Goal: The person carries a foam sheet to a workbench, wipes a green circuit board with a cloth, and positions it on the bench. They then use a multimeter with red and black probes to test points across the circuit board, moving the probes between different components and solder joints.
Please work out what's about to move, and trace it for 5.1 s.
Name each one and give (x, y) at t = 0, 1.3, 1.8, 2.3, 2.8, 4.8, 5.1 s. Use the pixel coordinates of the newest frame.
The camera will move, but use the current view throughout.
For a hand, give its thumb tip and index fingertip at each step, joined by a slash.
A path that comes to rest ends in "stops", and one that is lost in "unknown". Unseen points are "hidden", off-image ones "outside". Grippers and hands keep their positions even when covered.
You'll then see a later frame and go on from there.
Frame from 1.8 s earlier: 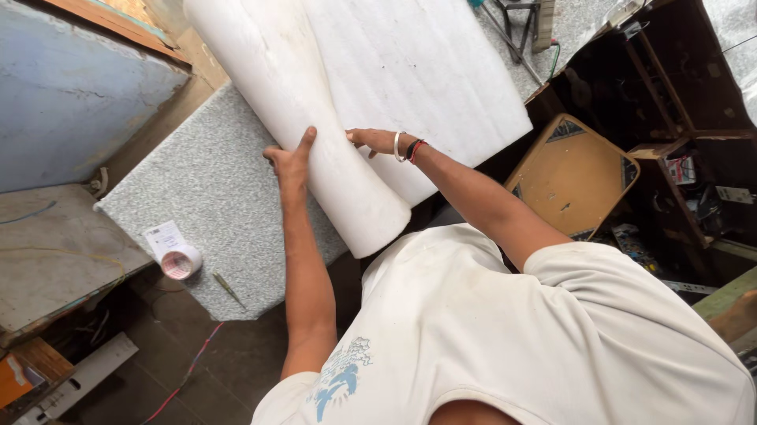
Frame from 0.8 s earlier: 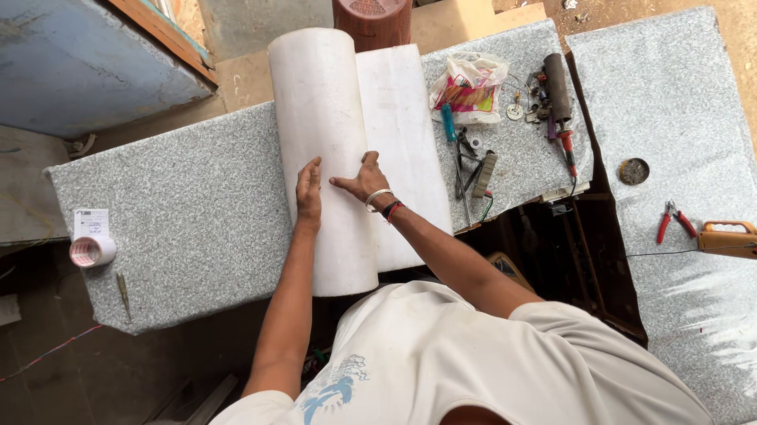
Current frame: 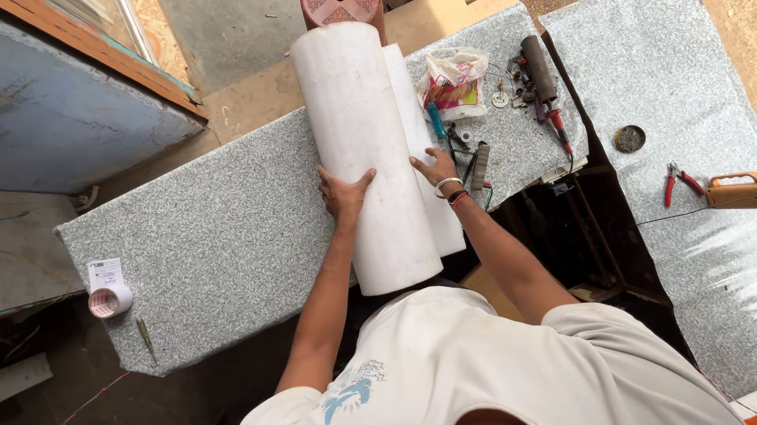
white foam sheet roll: (369, 159) (269, 223) outside outside outside outside outside
left hand: (382, 169)/(315, 162) (275, 274)/(248, 250) outside outside outside outside outside
right hand: (397, 152)/(423, 139) (316, 242)/(339, 187) outside outside outside unknown

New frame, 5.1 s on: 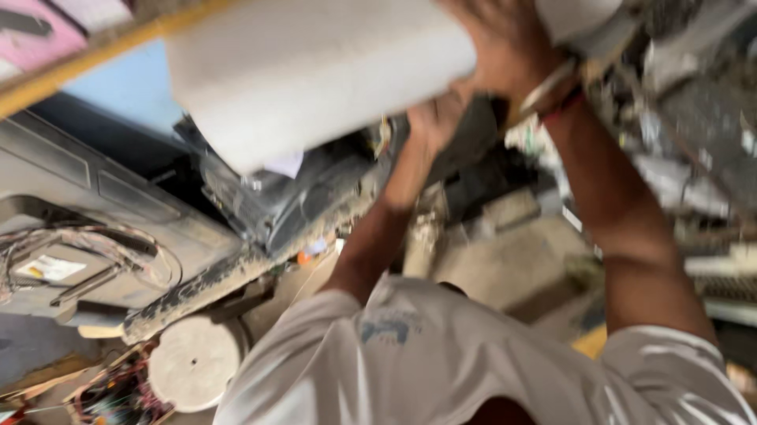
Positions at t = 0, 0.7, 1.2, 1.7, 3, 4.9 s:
white foam sheet roll: (367, 59) outside (300, 46) hidden hidden hidden
left hand: (413, 42)/(447, 19) (338, 137)/(354, 121) (332, 317)/(335, 303) outside outside outside
right hand: (458, 76)/(445, 6) (380, 6)/outside (359, 283)/(343, 278) outside outside unknown

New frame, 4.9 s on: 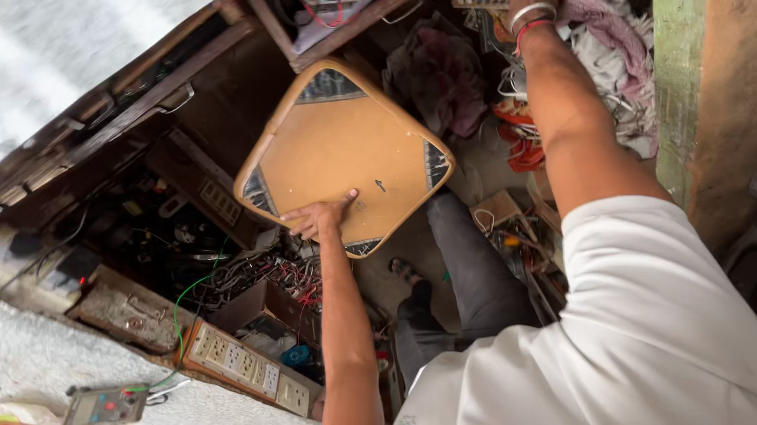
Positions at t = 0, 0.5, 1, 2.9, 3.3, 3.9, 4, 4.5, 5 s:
tan square stool with taped corners: (343, 158) (343, 157) (342, 156) (326, 172) (326, 172) (326, 172) (326, 172) (319, 176) (310, 218)
green circuit board: hidden hidden (460, 26) (594, 232) (538, 230) (439, 225) (405, 274) outside outside
pink cloth rag: (615, 41) (615, 41) (615, 41) (554, 250) (536, 195) (589, 145) (589, 145) (589, 145) hidden
left hand: (359, 175)/(262, 216) (357, 179)/(265, 214) (359, 177)/(264, 215) (557, 143)/(538, 125) unknown

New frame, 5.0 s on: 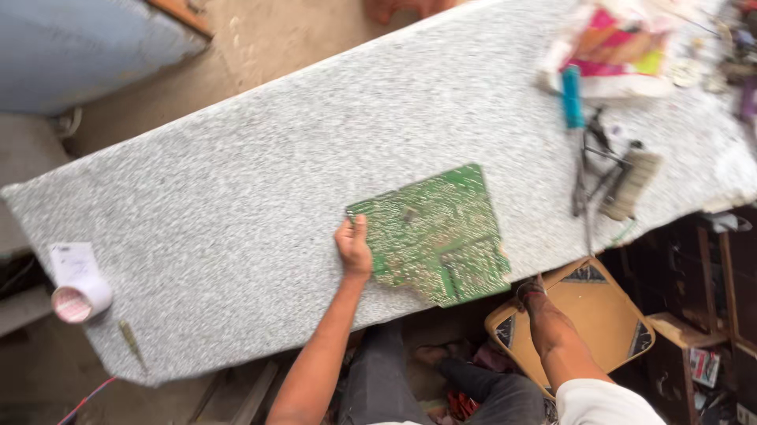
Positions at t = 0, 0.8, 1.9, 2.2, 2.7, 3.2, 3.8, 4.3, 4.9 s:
tan square stool with taped corners: (570, 325) hidden (646, 325) stops
green circuit board: (433, 236) (454, 238) (455, 219) (476, 208) (496, 210) (562, 236) stops
grey multimeter: (632, 183) (632, 183) (632, 183) (626, 159) (695, 172) (614, 273) (650, 220) (625, 161) (618, 161)
black plug-in power adapter: (728, 238) (728, 238) (728, 238) (728, 238) (728, 238) (728, 238) (714, 220) (716, 242) (716, 243)
left hand: (359, 209)/(368, 215) (383, 199)/(377, 216) (384, 243)/(400, 246) (404, 253)/(417, 251) (436, 268)/(445, 274) (557, 293)/(521, 270) (649, 215)/(631, 202) (641, 161)/(595, 144) (627, 165)/(594, 138)
right hand: (498, 261)/(500, 235) (563, 224)/(570, 222) (652, 212)/(657, 190) (589, 167)/(629, 123) (689, 168)/(659, 149) (577, 273)/(624, 243) (685, 227)/(729, 222) (691, 235)/(719, 232) (688, 235)/(721, 231)

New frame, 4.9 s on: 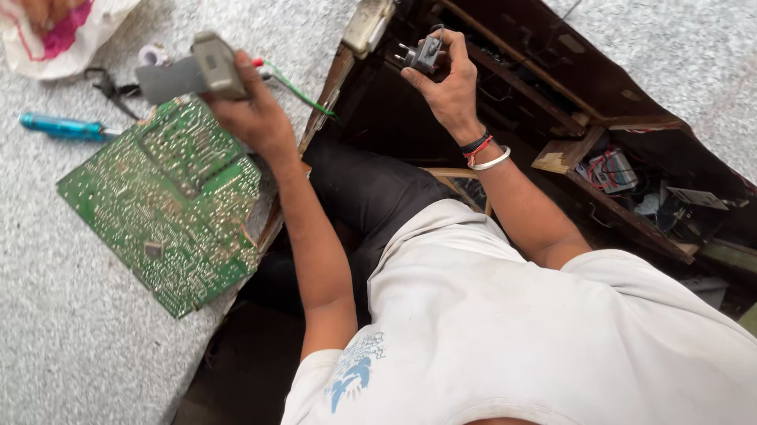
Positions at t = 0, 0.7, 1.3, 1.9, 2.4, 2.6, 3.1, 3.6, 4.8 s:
grey multimeter: (220, 67) (230, 56) (242, 61) (133, 215) (104, 352) (117, 294) (96, 330) stops
black plug-in power adapter: (425, 54) (404, 42) (397, 38) (384, 31) stops
red probe with green lead: hidden hidden hidden hidden hidden (345, 64) (267, 220) (289, 146) (117, 302)
black probe with black lead: hidden hidden hidden hidden hidden (300, 111) (194, 216) (244, 149) (220, 94)
left hand: (240, 61)/(205, 59) (247, 46)/(155, 97) (261, 55)/(217, 39) (143, 237)/(78, 218) (77, 365)/(48, 372) (103, 300)/(63, 310) (152, 308)/(97, 319) (202, 305)/(200, 303) (120, 307)/(103, 291)
right hand: (398, 69)/(427, 36) (380, 53)/(409, 24) (375, 59)/(404, 22) (336, 191)/(329, 180) (349, 68)/(357, 68) (269, 134)/(276, 122) (203, 225)/(198, 222) (239, 139)/(236, 136) (173, 97)/(163, 121)

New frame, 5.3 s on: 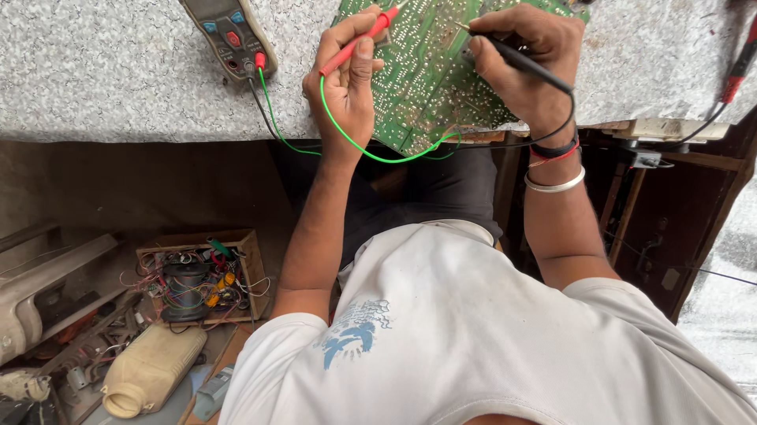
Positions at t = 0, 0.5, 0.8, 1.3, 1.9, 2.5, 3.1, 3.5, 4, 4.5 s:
red probe with green lead: (360, 40) (362, 48) (360, 50) (361, 50) (360, 50) (360, 50) (357, 48) (356, 48) (356, 50) (344, 38)
black probe with black lead: (520, 61) (514, 75) (513, 83) (511, 81) (509, 79) (508, 80) (514, 78) (510, 84) (492, 81) (485, 77)
left hand: (367, 42)/(372, 19) (368, 48)/(370, 27) (366, 49)/(369, 28) (366, 49)/(370, 30) (365, 48)/(369, 30) (364, 48)/(367, 29) (362, 48)/(367, 30) (363, 48)/(366, 30) (379, 46)/(362, 18) (376, 16)/(367, 3)
right hand: (479, 39)/(480, 25) (475, 59)/(470, 50) (471, 66)/(467, 55) (469, 64)/(466, 56) (468, 67)/(464, 57) (468, 64)/(465, 57) (471, 57)/(469, 55) (467, 61)/(466, 61) (452, 71)/(459, 49) (447, 63)/(457, 48)

